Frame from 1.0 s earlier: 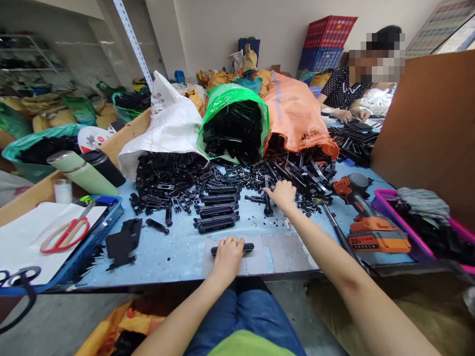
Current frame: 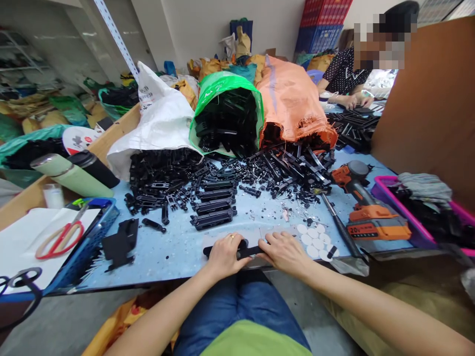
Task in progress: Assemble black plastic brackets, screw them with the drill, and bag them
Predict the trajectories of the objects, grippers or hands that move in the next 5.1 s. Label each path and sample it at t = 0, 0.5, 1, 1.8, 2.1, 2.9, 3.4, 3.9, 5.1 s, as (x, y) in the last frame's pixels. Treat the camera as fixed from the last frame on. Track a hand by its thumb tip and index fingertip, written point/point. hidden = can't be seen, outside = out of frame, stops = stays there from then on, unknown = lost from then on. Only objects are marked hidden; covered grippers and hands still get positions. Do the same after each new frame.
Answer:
small black-handled hammer: (338, 223) (338, 223) (338, 223) (338, 223) (338, 223) (338, 223) (338, 223) (338, 223) (307, 218)
black plastic bracket body: (226, 249) (243, 240) (243, 240) (238, 241) (238, 242) (239, 245) (237, 248) (235, 254) (226, 242)
black plastic bracket arm: (260, 250) (272, 248) (269, 248) (269, 248) (269, 248) (268, 243) (266, 249) (271, 251) (259, 231)
left hand: (252, 259)/(245, 244) (261, 189)/(257, 188) (254, 187)/(254, 187) (221, 233)/(221, 235) (223, 235)/(222, 232) (259, 254)/(254, 240) (246, 248)/(239, 249) (237, 244)/(229, 250) (230, 252)/(238, 238)
right hand: (259, 256)/(264, 249) (270, 252)/(273, 245) (289, 199)/(287, 197) (258, 238)/(259, 238) (261, 241)/(255, 234) (267, 252)/(256, 237) (265, 258)/(276, 247) (248, 273)/(245, 244) (320, 214)/(329, 213)

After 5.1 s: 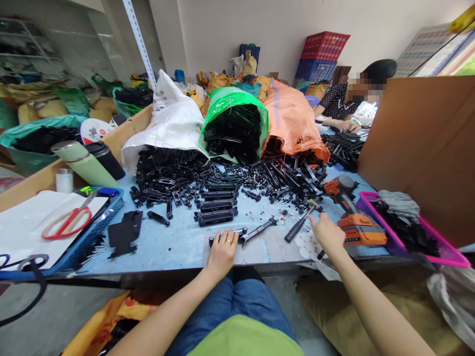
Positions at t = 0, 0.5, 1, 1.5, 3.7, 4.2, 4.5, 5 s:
orange cordless drill: (349, 206) (349, 206) (349, 206) (349, 206) hidden (233, 172) (227, 175) (217, 179)
small black-handled hammer: (301, 222) (320, 230) (298, 219) (294, 223) (321, 233) stops
black plastic bracket body: (227, 238) (228, 237) (227, 238) (227, 238) (218, 244) stops
left hand: (232, 246)/(240, 234) (231, 247)/(239, 235) (230, 248)/(238, 234) (231, 244)/(237, 233) (241, 208)/(231, 195) stops
right hand: (313, 219)/(321, 219) (314, 228)/(329, 226) (301, 228)/(300, 222) (299, 238)/(297, 229) unknown

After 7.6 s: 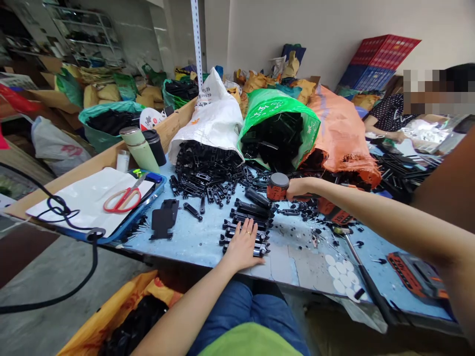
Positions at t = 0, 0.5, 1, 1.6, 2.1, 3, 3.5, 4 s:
orange cordless drill: (301, 192) (299, 202) (298, 211) (301, 232) (322, 261) (404, 251) stops
bunch of assembled black brackets: (249, 223) (249, 223) (249, 223) (249, 223) (249, 223) (249, 223) (248, 227) (234, 270)
left hand: (267, 263)/(259, 225) (269, 263)/(258, 225) (267, 264)/(258, 225) (266, 265)/(259, 228) (265, 262)/(259, 226) (246, 247)/(241, 230) (249, 279)/(247, 288) (226, 280)/(231, 273)
right hand: (291, 201)/(292, 201) (291, 213)/(290, 213) (291, 224)/(290, 223) (292, 246)/(291, 243) (312, 271)/(306, 262) (343, 204)/(351, 203) (255, 213)/(256, 189) (237, 259)/(229, 241)

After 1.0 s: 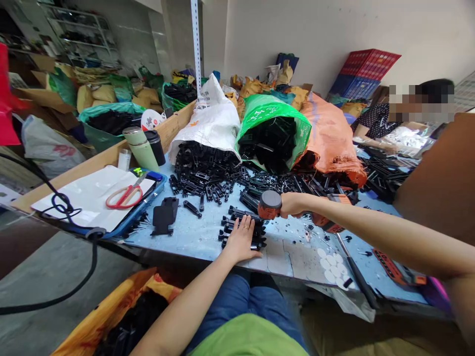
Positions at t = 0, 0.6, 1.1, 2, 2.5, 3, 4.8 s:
orange cordless drill: (292, 207) (294, 223) (306, 249) (382, 241) stops
bunch of assembled black brackets: (246, 222) (246, 222) (246, 222) (246, 222) (246, 224) (233, 261) outside
left hand: (264, 256)/(255, 221) (263, 257)/(257, 223) (262, 255)/(256, 221) (245, 239)/(240, 224) (248, 267)/(246, 277) (227, 270)/(231, 264) (197, 271)/(188, 254)
right hand: (286, 218)/(285, 217) (287, 236)/(286, 235) (305, 259)/(299, 251) (333, 200)/(340, 199) (252, 210)/(254, 188) (237, 250)/(228, 235) unknown

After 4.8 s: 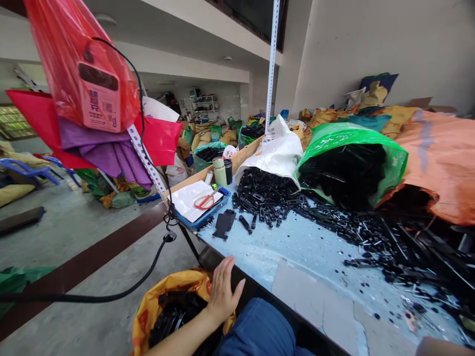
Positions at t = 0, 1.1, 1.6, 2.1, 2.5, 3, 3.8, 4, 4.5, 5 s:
slotted black plastic link: hidden hidden hidden hidden hidden (292, 250) (300, 270) (300, 275) (295, 268) (306, 278)
black plastic bracket body: hidden hidden hidden hidden hidden (324, 213) (340, 276) (338, 282) (341, 317) (374, 335)

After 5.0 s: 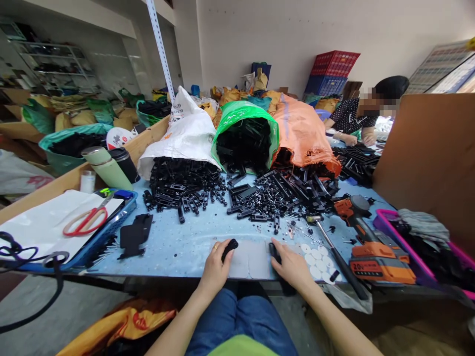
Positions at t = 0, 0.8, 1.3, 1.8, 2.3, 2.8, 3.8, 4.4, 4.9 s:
slotted black plastic link: (229, 248) (242, 238) hidden hidden hidden hidden (241, 256) stops
black plastic bracket body: (276, 256) (247, 239) (250, 251) (239, 252) (237, 251) (233, 254) (251, 246) stops
black plastic bracket arm: hidden hidden (284, 180) (278, 212) (269, 242) (271, 259) (280, 257) stops
left hand: (231, 250)/(234, 240) (241, 241)/(243, 228) (246, 251)/(259, 244) (243, 253)/(247, 242) (246, 253)/(249, 245) (259, 267)/(253, 247) (261, 202)/(262, 202) (229, 236)/(232, 238) (232, 239)/(234, 241)
right hand: (270, 256)/(271, 238) (247, 247)/(245, 226) (286, 188)/(286, 183) (281, 205)/(273, 202) (266, 244)/(270, 242) (263, 266)/(267, 262) (280, 224)/(278, 220) (271, 211)/(270, 208) (270, 246)/(269, 247)

